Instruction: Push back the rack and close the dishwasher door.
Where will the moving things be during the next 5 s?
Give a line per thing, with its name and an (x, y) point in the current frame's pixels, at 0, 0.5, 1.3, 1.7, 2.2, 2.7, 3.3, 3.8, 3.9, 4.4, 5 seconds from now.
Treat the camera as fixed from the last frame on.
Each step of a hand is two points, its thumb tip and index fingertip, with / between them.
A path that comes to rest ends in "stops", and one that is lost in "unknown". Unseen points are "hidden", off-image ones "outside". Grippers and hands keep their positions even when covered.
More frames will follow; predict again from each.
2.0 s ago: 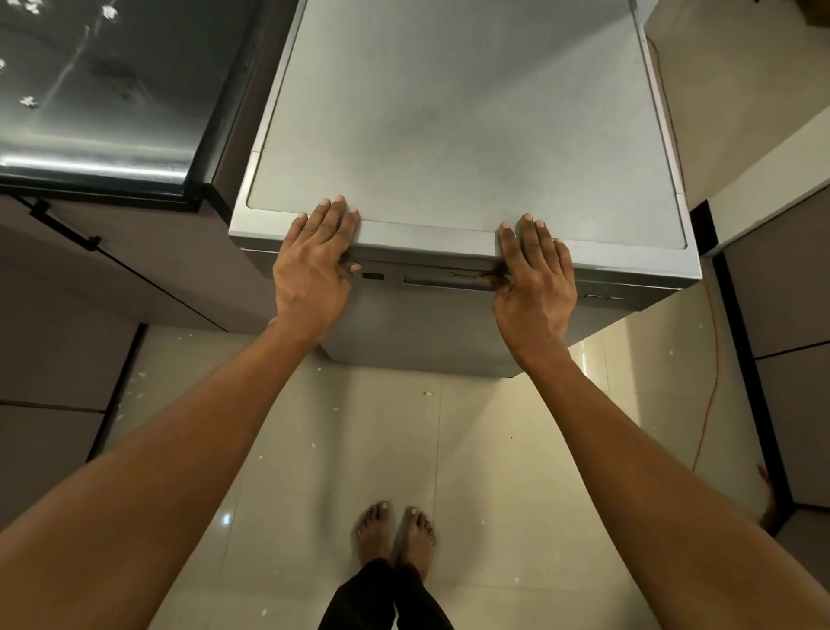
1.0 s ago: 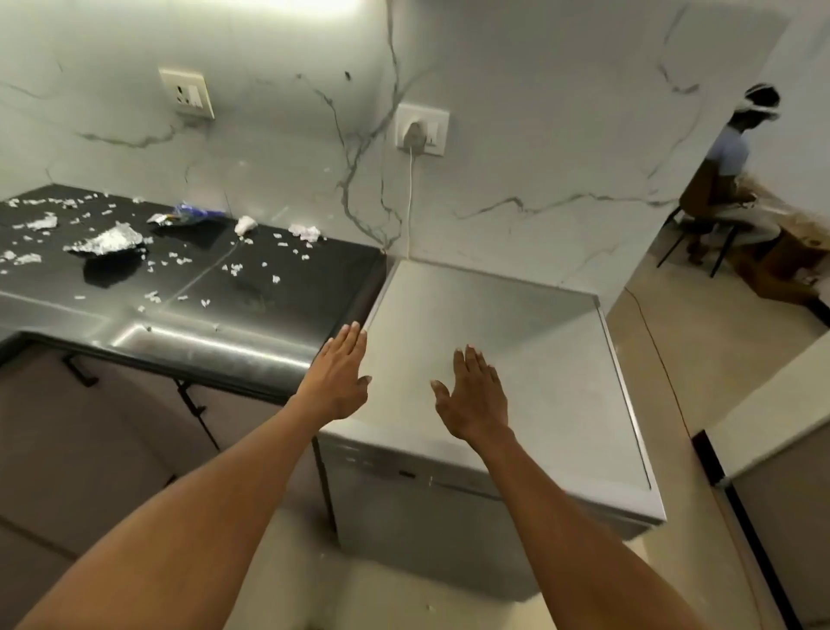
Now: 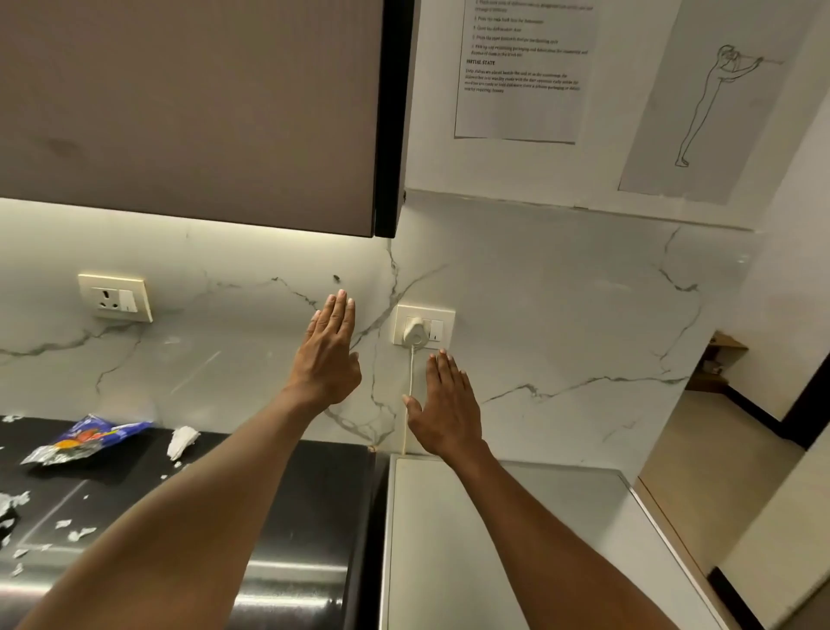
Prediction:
left hand: (351, 355)/(348, 297) (370, 356)/(364, 300) (373, 374)/(363, 308) (359, 393)/(357, 334) (384, 610)/(377, 531) outside outside outside outside outside outside
right hand: (407, 390)/(434, 350) (415, 375)/(437, 338) (411, 379)/(433, 342) (408, 425)/(429, 384) (420, 611)/(448, 551) outside outside outside outside outside outside

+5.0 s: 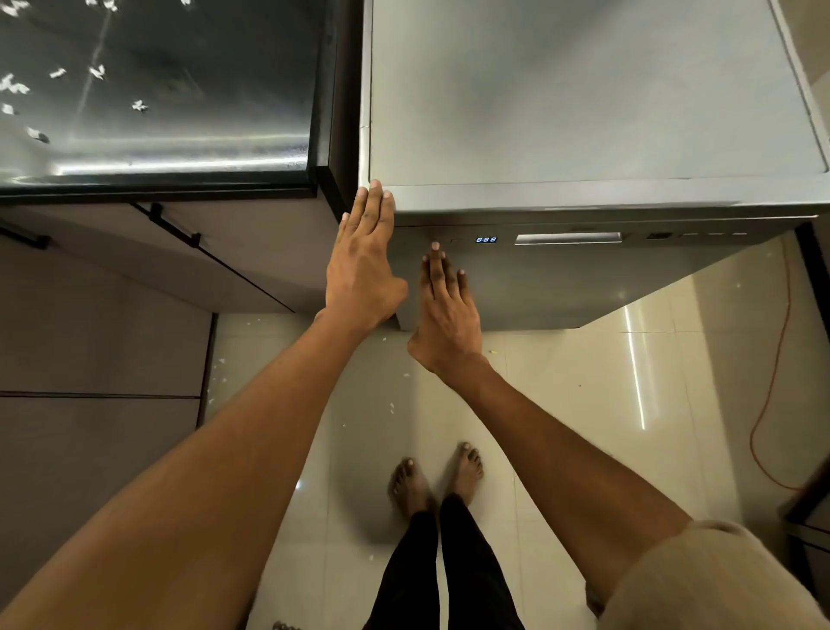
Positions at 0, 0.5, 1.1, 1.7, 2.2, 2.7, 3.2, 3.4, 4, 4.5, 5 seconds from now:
left hand: (387, 275)/(381, 191) (392, 274)/(382, 192) (390, 275)/(381, 192) (391, 277)/(380, 193) (392, 276)/(379, 193) (394, 279)/(380, 194) (402, 265)/(380, 190) (387, 279)/(382, 192) (465, 282)/(453, 189) (626, 273)/(641, 182) (627, 268)/(641, 179)
right hand: (421, 330)/(431, 259) (424, 330)/(433, 260) (420, 331)/(437, 249) (420, 324)/(438, 247) (422, 327)/(439, 247) (399, 317)/(440, 247) (413, 327)/(440, 247) (424, 327)/(447, 251) (577, 332)/(608, 264) (705, 321)/(730, 256) (701, 317)/(718, 252)

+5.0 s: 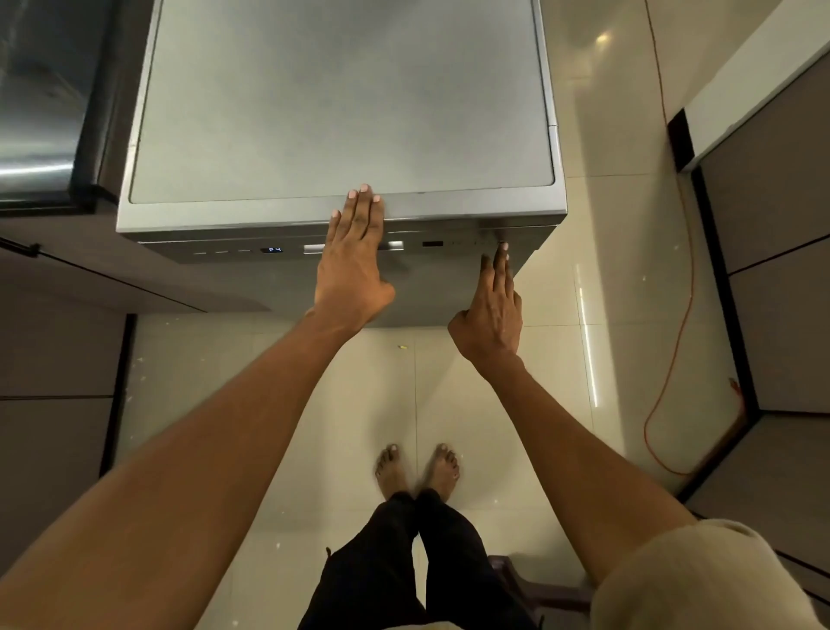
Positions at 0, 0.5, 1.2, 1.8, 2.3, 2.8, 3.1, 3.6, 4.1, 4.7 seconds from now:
left hand: (375, 277)/(371, 195) (377, 278)/(373, 196) (360, 278)/(363, 197) (145, 275)/(133, 197) (157, 285)/(129, 200) (159, 287)/(131, 201) (162, 287)/(131, 201) (164, 287)/(131, 201) (160, 283)/(131, 199) (51, 297)/(11, 225)
right hand: (471, 320)/(487, 258) (465, 327)/(479, 278) (374, 278)/(381, 216) (284, 276)/(291, 179) (288, 281)/(292, 181) (290, 282)/(295, 182) (293, 282)/(295, 183) (293, 283)/(296, 183) (288, 280)/(295, 182) (72, 264)/(68, 178)

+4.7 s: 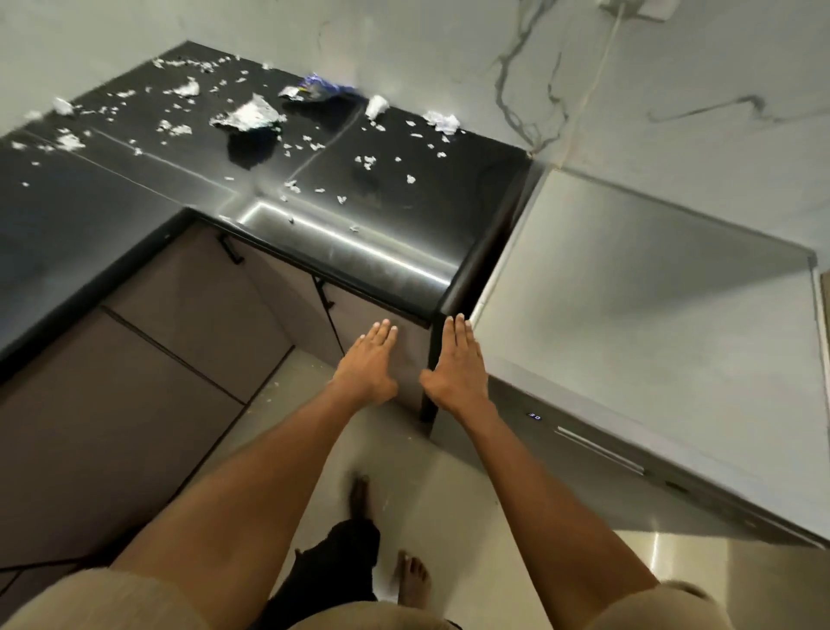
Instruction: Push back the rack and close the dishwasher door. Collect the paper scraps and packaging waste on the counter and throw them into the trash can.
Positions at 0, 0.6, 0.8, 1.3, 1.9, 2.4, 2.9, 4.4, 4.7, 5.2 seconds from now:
bunch of small white paper scraps: (340, 197) (340, 197) (340, 197) (340, 197) (357, 196) (335, 194) (310, 183) (330, 139) (334, 145) (343, 172)
left hand: (388, 380)/(391, 321) (325, 265)/(322, 231) (306, 241)/(307, 212) (287, 191)/(292, 174) (328, 180)/(316, 163) (265, 171)/(250, 152) (282, 155)/(270, 145) (272, 165)/(256, 157) (280, 166)/(262, 157) (325, 166)/(304, 148)
right hand: (424, 371)/(454, 317) (357, 259)/(392, 236) (345, 242)/(382, 220) (307, 176)/(338, 158) (387, 169)/(421, 156) (335, 154)/(348, 137) (301, 168)/(317, 146) (290, 197)/(292, 173) (306, 166)/(309, 146) (367, 149)/(376, 127)

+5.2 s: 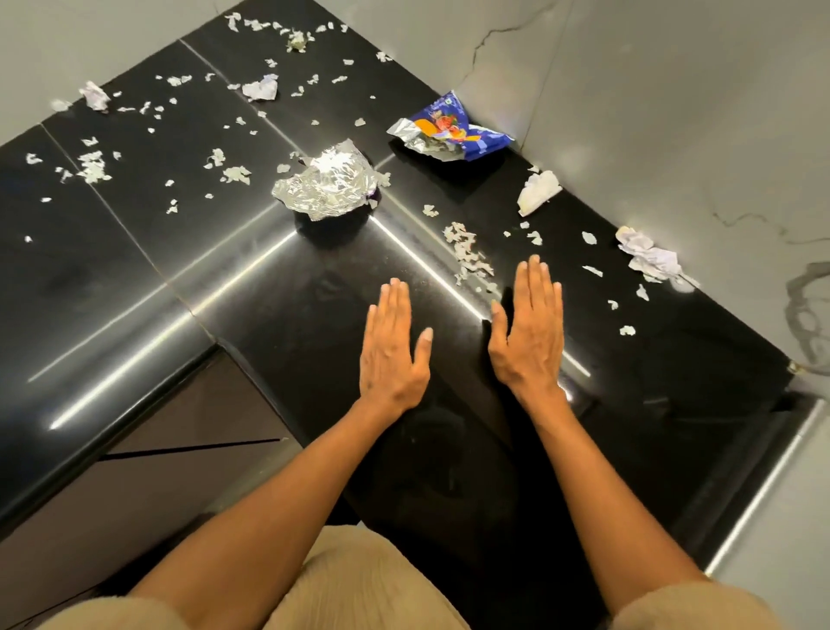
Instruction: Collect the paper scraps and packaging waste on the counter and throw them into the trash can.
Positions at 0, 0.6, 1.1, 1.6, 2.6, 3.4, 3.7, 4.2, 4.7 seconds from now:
crumpled pinkish paper: (650, 256) (650, 256) (618, 243) (423, 244) (423, 244) (423, 244) (423, 244) (412, 279) (397, 301)
crumpled white paper: (538, 191) (538, 191) (538, 191) (538, 191) (525, 195) (468, 239) (466, 241) (432, 249) (426, 253)
bunch of small white paper scraps: (468, 255) (468, 255) (468, 255) (468, 255) (468, 255) (468, 255) (468, 255) (424, 302) (417, 308)
left hand: (426, 331)/(400, 285) (445, 288)/(432, 249) (441, 286)/(430, 248) (450, 292)/(432, 247) (394, 270)/(364, 235) (400, 270)/(372, 235) (400, 270)/(372, 236) (396, 265)/(372, 237) (371, 284)/(357, 250)
right hand: (502, 304)/(530, 265) (498, 308)/(534, 269) (583, 274)/(626, 245) (642, 282)/(661, 263) (508, 203)/(537, 186) (466, 220)/(488, 187) (527, 212)/(532, 203) (417, 246)/(438, 229) (488, 258)/(519, 244)

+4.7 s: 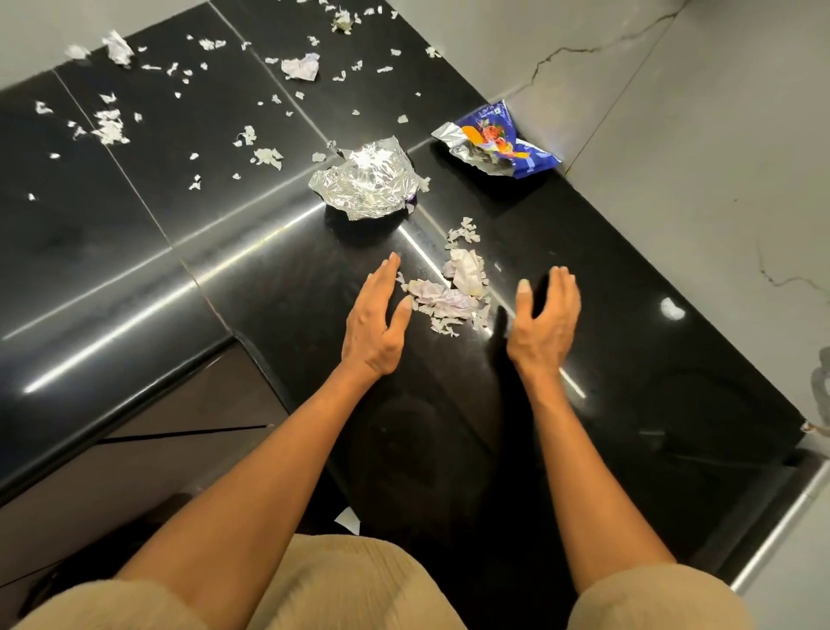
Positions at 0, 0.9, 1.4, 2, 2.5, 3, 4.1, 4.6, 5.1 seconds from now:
crumpled silver foil wrapper: (368, 181) (368, 181) (398, 140) stops
crumpled pinkish paper: (442, 301) (442, 301) (442, 301) (442, 301) (376, 299) (367, 257) (315, 206) stops
crumpled white paper: (467, 270) (430, 249) (398, 224) (406, 236) (383, 222) (360, 205) (354, 199) stops
bunch of small white paper scraps: (454, 321) (454, 321) (454, 321) (428, 258) (407, 207) stops
left hand: (407, 296)/(394, 257) (341, 257)/(324, 227) (384, 153)/(356, 110) (345, 186)/(333, 135) (335, 209)/(333, 162) (302, 207)/(316, 179) (8, 171)/outside (65, 83)/(50, 61) (176, 113)/(187, 94)
right hand: (528, 284)/(558, 271) (424, 225)/(468, 203) (372, 204)/(426, 193) (432, 261)/(479, 265) (358, 220)/(408, 215) (320, 216)/(382, 213) (47, 185)/(51, 145) (148, 111)/(173, 72) (212, 138)/(248, 107)

